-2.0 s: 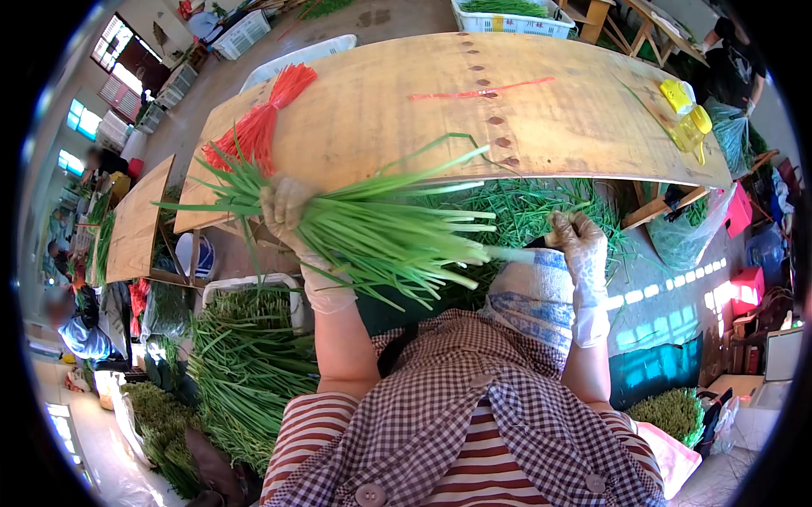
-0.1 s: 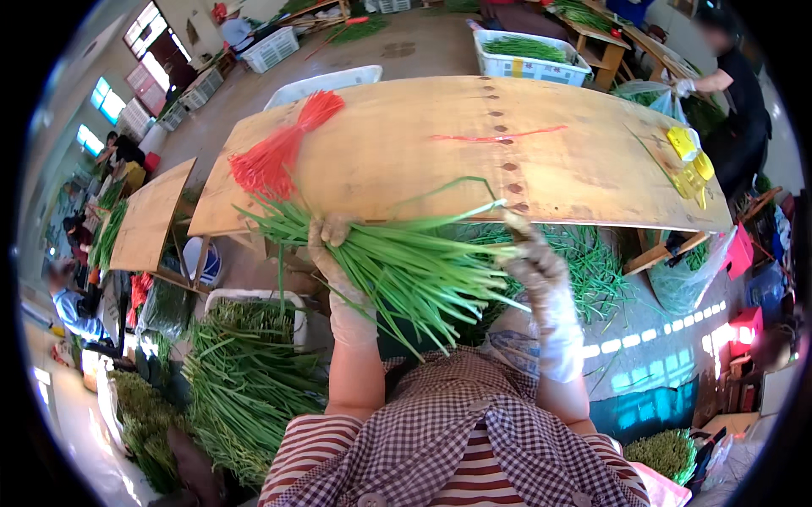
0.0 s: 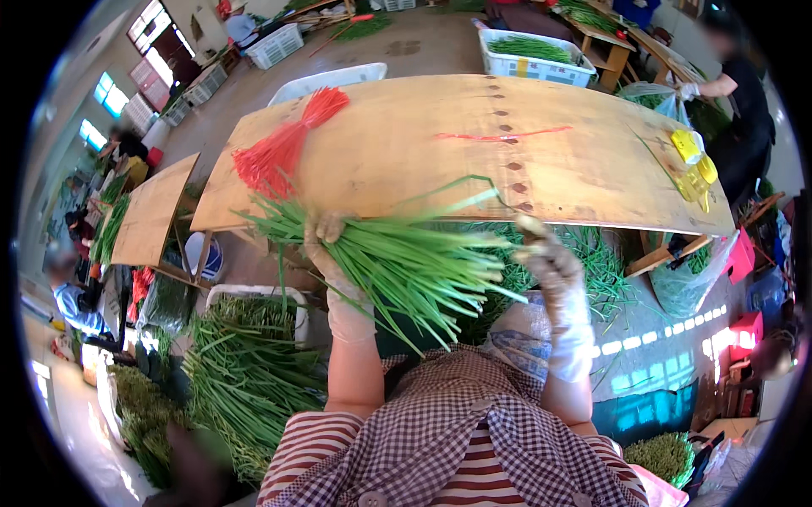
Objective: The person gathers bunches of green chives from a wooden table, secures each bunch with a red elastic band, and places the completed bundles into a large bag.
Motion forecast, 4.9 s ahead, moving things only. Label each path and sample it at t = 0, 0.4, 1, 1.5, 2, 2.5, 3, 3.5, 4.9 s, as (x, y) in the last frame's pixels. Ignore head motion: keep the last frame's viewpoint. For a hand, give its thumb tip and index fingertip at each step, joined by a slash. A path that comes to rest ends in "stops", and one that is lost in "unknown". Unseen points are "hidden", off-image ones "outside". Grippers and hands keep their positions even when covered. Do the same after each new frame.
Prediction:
bunch of green chives: (391, 256) (386, 252) (388, 251) (378, 254) (397, 258) (364, 259) (384, 256) (355, 261) (386, 248)
left hand: (310, 214)/(319, 237) (298, 220)/(310, 242) (301, 218)/(309, 240) (299, 220)/(306, 243) (317, 209)/(323, 234) (274, 226)/(283, 241) (304, 214)/(308, 231) (262, 230)/(271, 246) (307, 210)/(315, 232)
right hand: (529, 259)/(527, 252) (501, 267)/(499, 248) (478, 280)/(478, 260) (593, 274)/(593, 262) (479, 272)/(477, 264) (524, 273)/(521, 256) (472, 266)/(465, 254) (543, 278)/(542, 268) (481, 256)/(481, 244)

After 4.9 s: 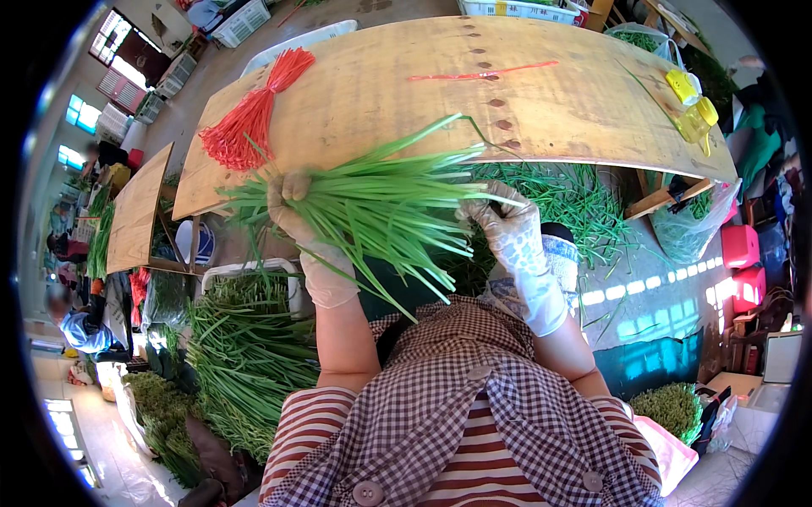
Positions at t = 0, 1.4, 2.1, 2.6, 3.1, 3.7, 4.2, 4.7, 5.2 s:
bunch of green chives: (362, 205) (372, 206) (374, 204) (359, 195) (336, 199) (365, 190) (357, 204) (351, 218) (363, 214)
left hand: (274, 178)/(285, 199) (285, 171)/(293, 193) (292, 169)/(300, 192) (278, 179)/(288, 196) (248, 188)/(261, 210) (287, 173)/(291, 196) (261, 177)/(274, 200) (244, 201)/(252, 212) (264, 182)/(269, 192)
right hand: (465, 203)/(464, 190) (465, 210)/(469, 199) (455, 204)/(457, 198) (512, 202)/(510, 203) (542, 193)/(542, 184) (529, 177)/(524, 172) (461, 227)/(457, 229) (530, 192)/(528, 176) (462, 214)/(465, 201)

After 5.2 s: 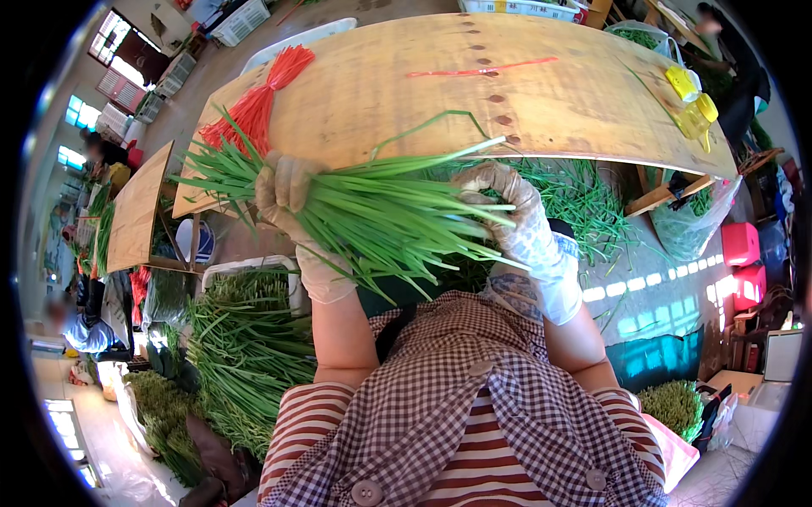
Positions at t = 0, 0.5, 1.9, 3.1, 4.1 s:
bunch of green chives: (362, 209) (339, 207) (317, 123) (330, 97) (330, 97)
left hand: (263, 178)/(269, 189) (241, 178)/(248, 200) (267, 39)/(276, 46) (380, 184)/(386, 181) (333, 171)/(357, 168)
right hand: (461, 210)/(464, 197) (558, 199)/(564, 170) (403, 112)/(383, 90) (399, 191)/(403, 193) (497, 211)/(498, 225)

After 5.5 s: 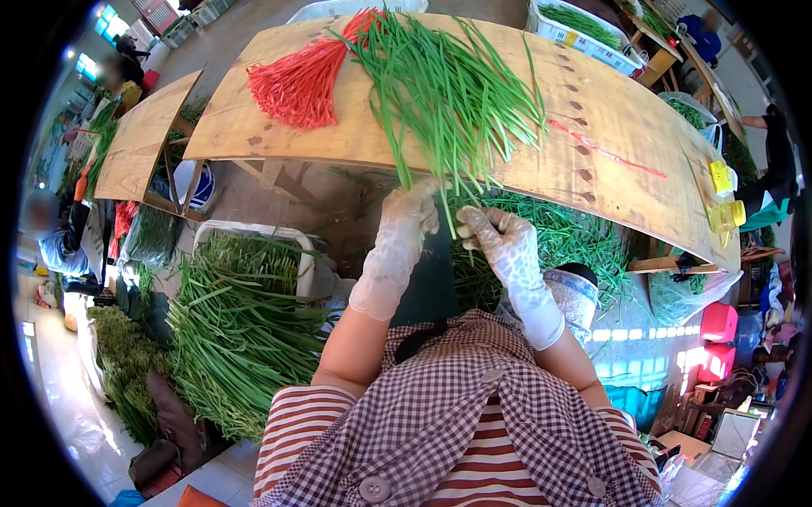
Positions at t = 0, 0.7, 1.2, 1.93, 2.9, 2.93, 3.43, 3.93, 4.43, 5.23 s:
bunch of green chives: (441, 95) (441, 95) (434, 97) (435, 102) (431, 104) (432, 103) (431, 103) (422, 122) (413, 128) (420, 143)
left hand: (436, 181)/(442, 188) (418, 173)/(426, 175) (441, 183)/(452, 189) (449, 170)/(445, 175) (433, 170)/(443, 177) (433, 171)/(442, 178) (444, 192)/(459, 199) (476, 206)/(483, 201) (431, 182)/(432, 190) (459, 203)/(468, 202)
right hand: (464, 217)/(468, 220) (470, 226)/(460, 228) (499, 245)/(492, 246) (455, 223)/(451, 217) (463, 261)/(458, 254) (465, 257)/(458, 250) (532, 235)/(508, 229) (522, 242)/(504, 239) (488, 218)/(489, 211) (465, 220)/(460, 217)

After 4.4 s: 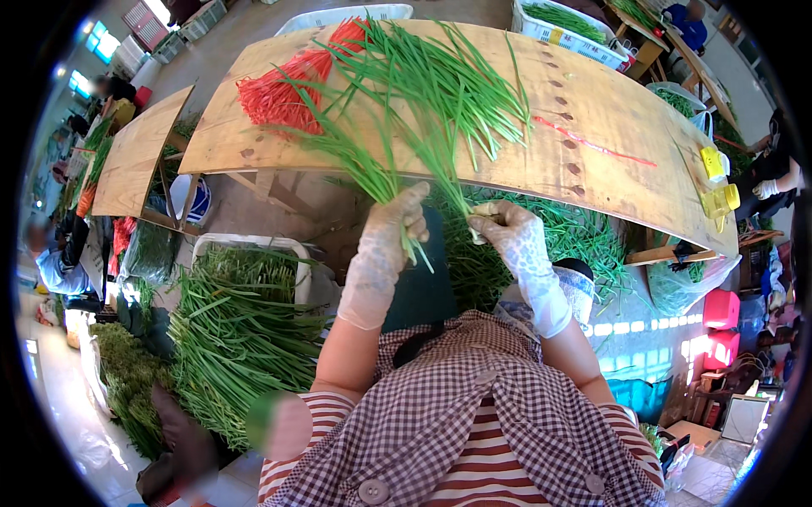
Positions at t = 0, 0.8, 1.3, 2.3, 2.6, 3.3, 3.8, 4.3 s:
bunch of green chives: (400, 133) (406, 148) (318, 162) (397, 122) (361, 129) (400, 116) (369, 103) (388, 142)
left hand: (421, 185)/(422, 194) (450, 204)/(458, 203) (368, 177)/(380, 174) (428, 166)/(428, 167) (387, 153)/(396, 155) (435, 145)/(436, 148) (382, 128)/(390, 124) (428, 178)/(441, 175)
right hand: (480, 219)/(481, 211) (457, 222)/(451, 219) (535, 259)/(544, 259) (460, 226)/(468, 221) (464, 196)/(484, 206) (486, 157)/(499, 153) (493, 132)/(497, 139) (478, 204)/(462, 210)

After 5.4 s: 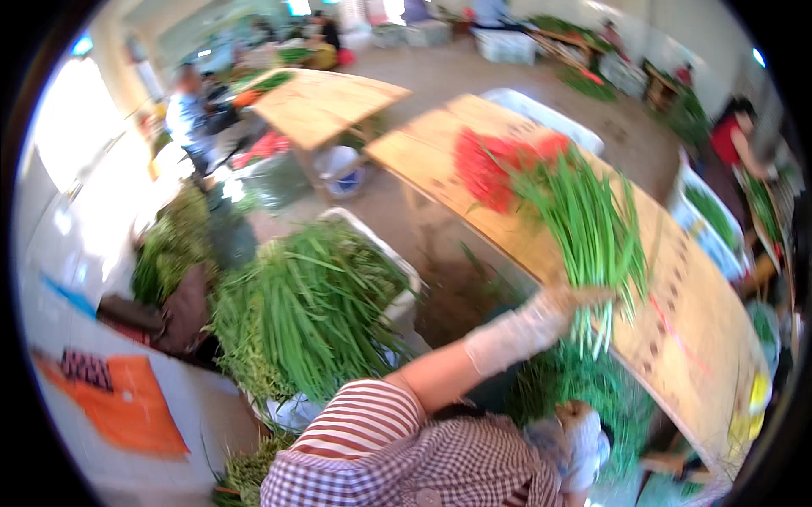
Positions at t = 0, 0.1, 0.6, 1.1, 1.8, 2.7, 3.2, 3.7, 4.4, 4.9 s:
bunch of green chives: (586, 241) (560, 199) (538, 231) (548, 234) (540, 243) (548, 252) (553, 250) (553, 253) (553, 241) (555, 259)
left hand: (604, 290)/(604, 269) (579, 261)/(586, 248) (547, 266)/(544, 270) (548, 262)/(550, 270) (551, 272)/(555, 275) (562, 297)/(563, 296) (559, 298)/(562, 293) (565, 305)/(567, 299) (568, 278)/(571, 278) (574, 311)/(576, 308)
right hand: (563, 404)/(565, 401) (562, 404)/(567, 396) (607, 326)/(618, 322) (603, 311)/(609, 314) (590, 318)/(604, 322) (590, 326)/(592, 333) (593, 308)/(610, 308) (596, 319)/(600, 324) (631, 280)/(631, 287) (577, 352)/(572, 348)

